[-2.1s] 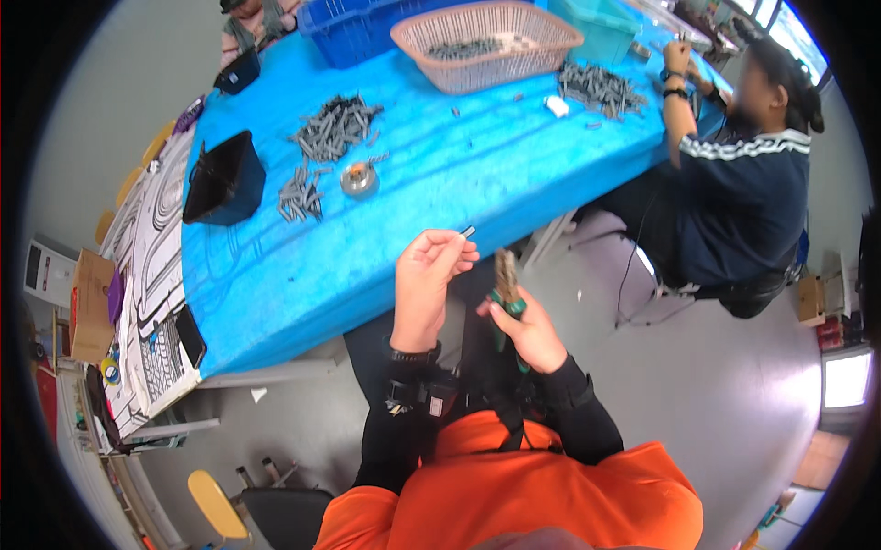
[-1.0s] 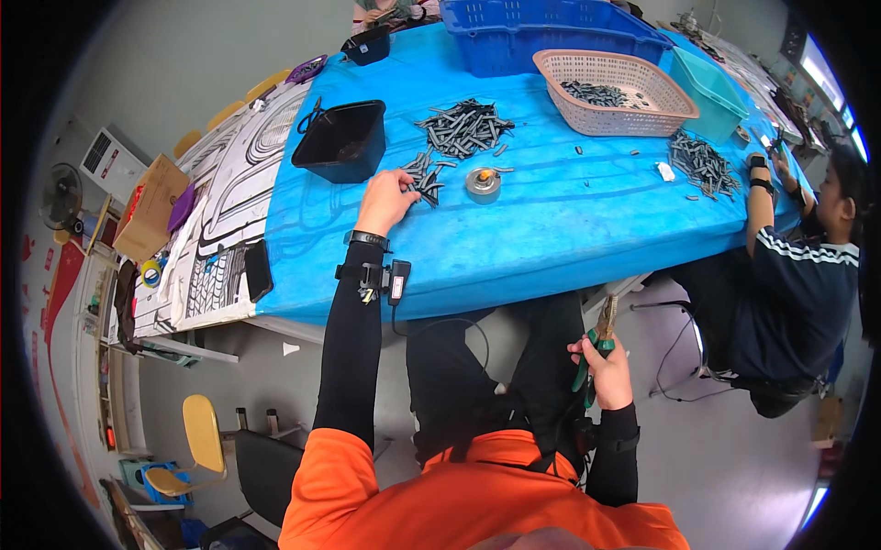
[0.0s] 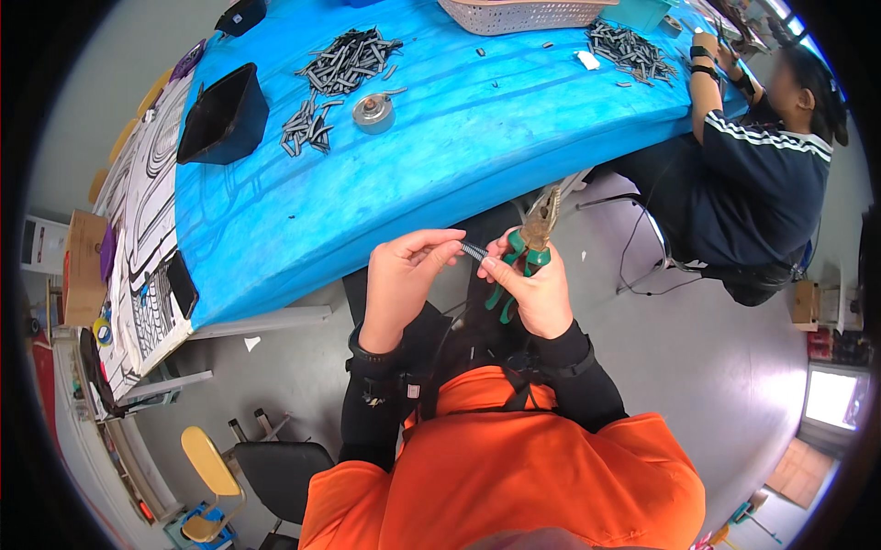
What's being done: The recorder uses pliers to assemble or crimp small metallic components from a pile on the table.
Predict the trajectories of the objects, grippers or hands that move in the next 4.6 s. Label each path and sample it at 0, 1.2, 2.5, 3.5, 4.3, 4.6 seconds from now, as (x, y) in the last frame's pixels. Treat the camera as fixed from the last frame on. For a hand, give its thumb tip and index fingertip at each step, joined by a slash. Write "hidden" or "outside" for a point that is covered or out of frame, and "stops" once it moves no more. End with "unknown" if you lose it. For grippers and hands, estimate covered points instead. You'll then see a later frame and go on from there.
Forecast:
small gray cord piece: (472, 249) (478, 264) (466, 273) (472, 268) stops
small gray cord piece: (475, 254) (474, 278) (289, 191) stops
left hand: (455, 245)/(458, 233) (465, 270)/(474, 255) (452, 267)/(455, 270) (465, 273)/(459, 265) (466, 279)/(464, 270) (470, 278)/(468, 269)
right hand: (490, 260)/(501, 245) (489, 267)/(497, 250) (483, 272)/(495, 250) stops

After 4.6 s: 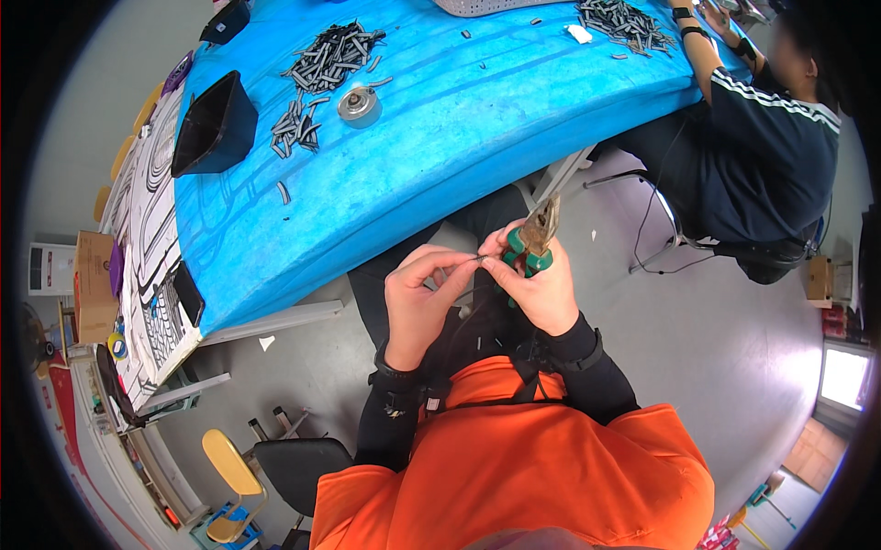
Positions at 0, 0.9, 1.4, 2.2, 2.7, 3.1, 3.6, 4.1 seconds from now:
green-handled pliers: (530, 245) (518, 235) (526, 239) (526, 241) (490, 243) (487, 248) (494, 240) (577, 234)
small gray cord piece: (479, 257) (465, 248) (343, 109) (353, 102) (437, 196) (460, 212) (470, 200) hidden
left hand: (472, 267)/(469, 258) (455, 256)/(450, 250) (333, 113)/(327, 118) (342, 103)/(339, 105) (425, 201)/(426, 197) (447, 215)/(449, 210) (461, 204)/(463, 199) (518, 10)/(505, 2)
right hand: (488, 264)/(501, 236) (488, 248)/(494, 232) (510, 245)/(514, 241) (508, 246)/(513, 242) (473, 253)/(482, 239) (471, 261)/(478, 247) (476, 249)/(479, 247) (561, 228)/(557, 229)

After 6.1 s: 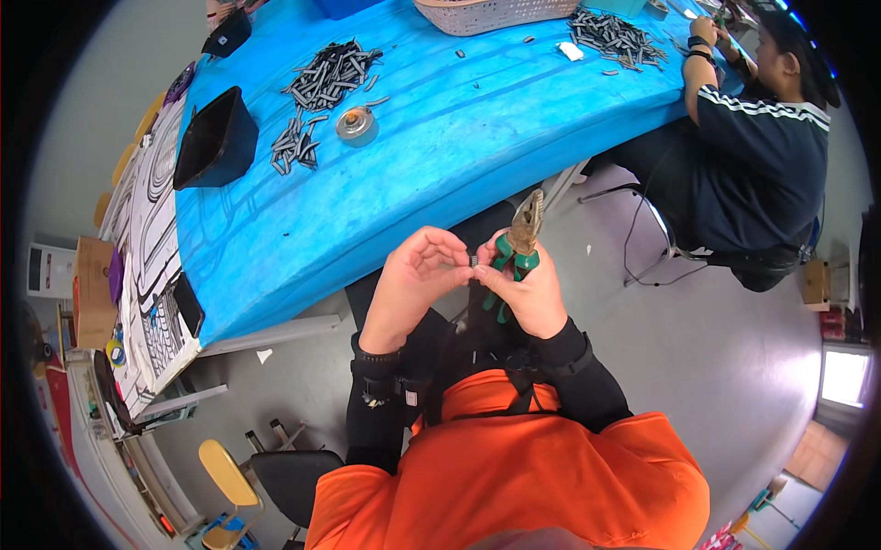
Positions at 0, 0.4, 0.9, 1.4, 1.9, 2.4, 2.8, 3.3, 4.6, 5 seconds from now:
green-handled pliers: (519, 249) (515, 244) (508, 243) (512, 243) (507, 252) (507, 258) (507, 261) (515, 248) (507, 249) (503, 258)
small gray cord piece: (475, 264) (473, 268) (469, 252) (474, 276) (470, 265) (461, 274) (460, 278) (463, 261) (420, 218) (342, 125)
left hand: (468, 268)/(458, 249) (466, 272)/(459, 257) (464, 254)/(452, 236) (380, 218)/(374, 210) (463, 263)/(463, 258) (450, 263)/(456, 267) (457, 268)/(462, 273) (455, 264)/(457, 262) (412, 221)/(408, 220) (334, 128)/(327, 128)

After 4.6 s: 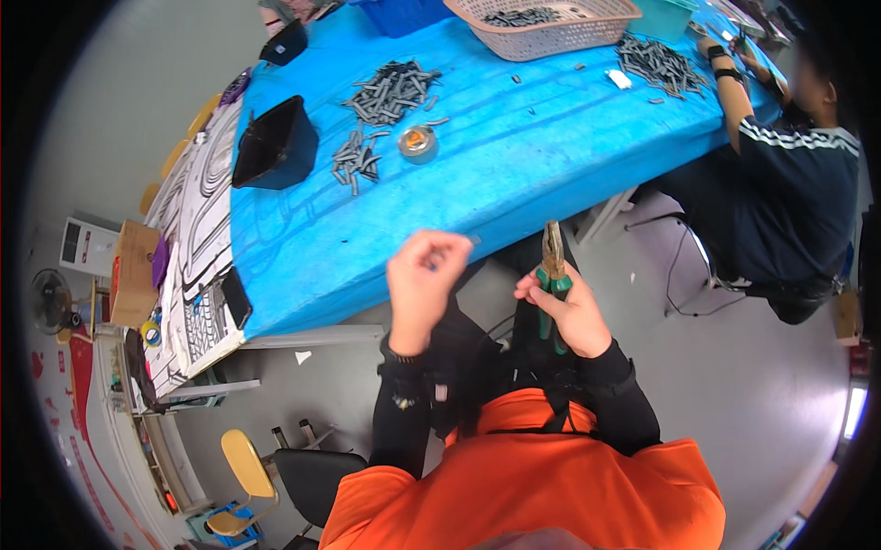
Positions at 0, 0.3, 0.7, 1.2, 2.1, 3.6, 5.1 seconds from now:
green-handled pliers: (553, 276) (549, 285) (551, 285) (548, 287) (522, 289) (587, 279) (563, 282)
small gray cord piece: (474, 242) (399, 147) (406, 140) (376, 162) (494, 251) hidden hidden
small gray cord piece: hidden hidden hidden hidden hidden (352, 178) (512, 302)
left hand: (464, 244)/(461, 243) (391, 149)/(384, 148) (399, 143)/(390, 141) (370, 168)/(365, 166) (484, 256)/(486, 250) (358, 185)/(341, 182) (502, 295)/(498, 290)
right hand: (533, 289)/(534, 276) (533, 298)/(533, 283) (537, 296)/(535, 283) (534, 297)/(534, 284) (506, 302)/(515, 292) (571, 280)/(571, 275) (527, 299)/(535, 276)

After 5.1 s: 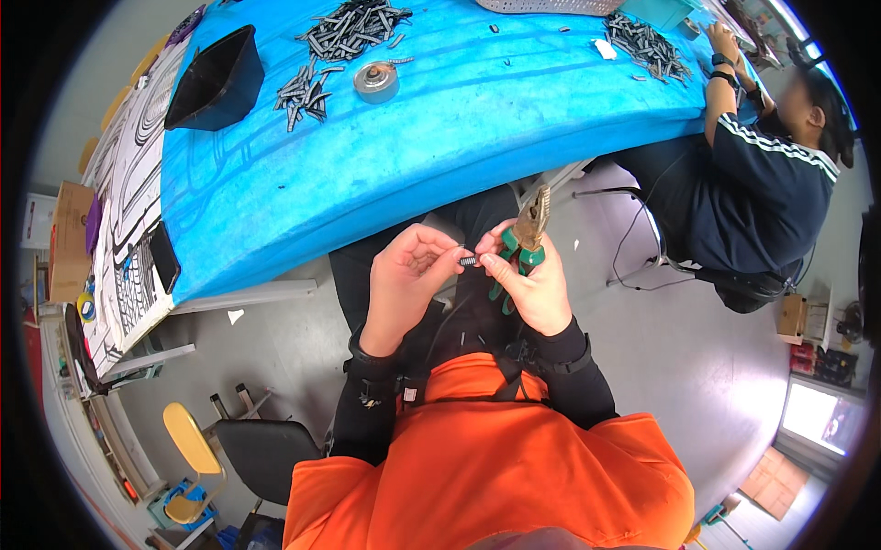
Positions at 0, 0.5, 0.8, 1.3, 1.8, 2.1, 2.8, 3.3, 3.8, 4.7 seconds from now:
green-handled pliers: (524, 243) (525, 237) (521, 238) (521, 243) (527, 238) (528, 242) (523, 242) (521, 241) (518, 244) (476, 247)
small gray cord piece: (468, 260) (470, 246) (475, 253) (473, 260) (475, 253) (476, 252) (398, 169) (370, 75) (366, 78) (457, 205)
left hand: (457, 252)/(453, 246) (462, 250)/(458, 238) (465, 257)/(466, 249) (464, 257)/(462, 251) (461, 257)/(465, 247) (466, 254)/(469, 249) (390, 175)/(389, 177) (360, 77)/(353, 82) (358, 80)/(349, 86) (449, 211)/(450, 208)
right hand: (485, 258)/(495, 234) (485, 253)/(496, 229) (485, 251)/(497, 231) (485, 259)/(497, 235) (489, 251)/(502, 230) (491, 252)/(504, 233) (503, 243)/(503, 234) (503, 246)/(502, 238) (500, 250)/(502, 240) (458, 258)/(467, 251)

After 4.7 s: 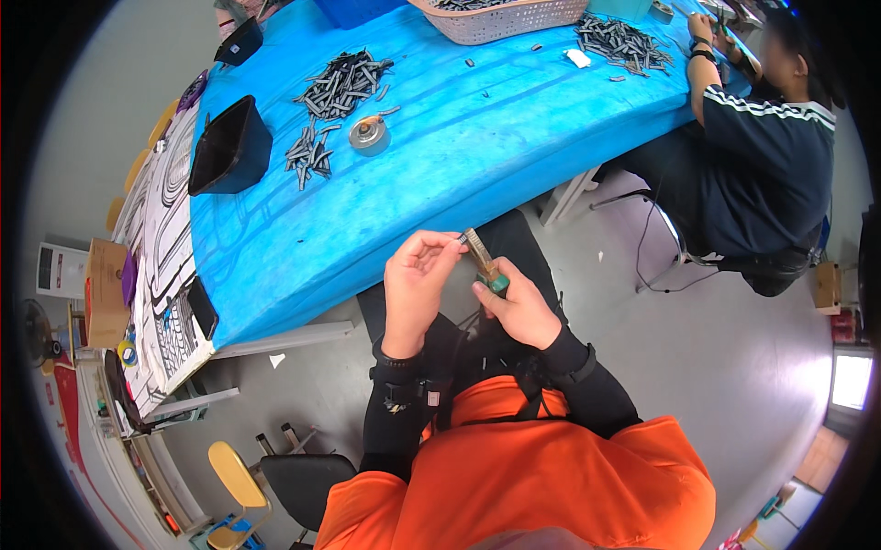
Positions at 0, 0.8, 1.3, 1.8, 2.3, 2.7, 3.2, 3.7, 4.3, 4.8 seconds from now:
green-handled pliers: (490, 274) (588, 258) (561, 261) (560, 264) (530, 258) (526, 261) (537, 256) stops
small gray cord piece: hidden hidden hidden (318, 177) (475, 266) (483, 277) (491, 270) (494, 269) (350, 163) (362, 125)
left hand: (456, 244)/(456, 241) (559, 157)/(552, 138) (317, 177)/(298, 172) (312, 188)/(305, 187) (471, 275)/(469, 270) (480, 284)/(470, 271) (485, 277)/(486, 269) (489, 275)/(490, 270) (351, 171)/(347, 173) (355, 127)/(351, 132)
right hand: (474, 287)/(483, 279) (570, 253)/(569, 248) (546, 258)/(544, 257) (543, 261)/(543, 258) (505, 266)/(507, 255) (492, 280)/(502, 254) (499, 273)/(513, 248) (500, 269)/(517, 246) (520, 260)/(521, 251) (520, 262)/(521, 255)

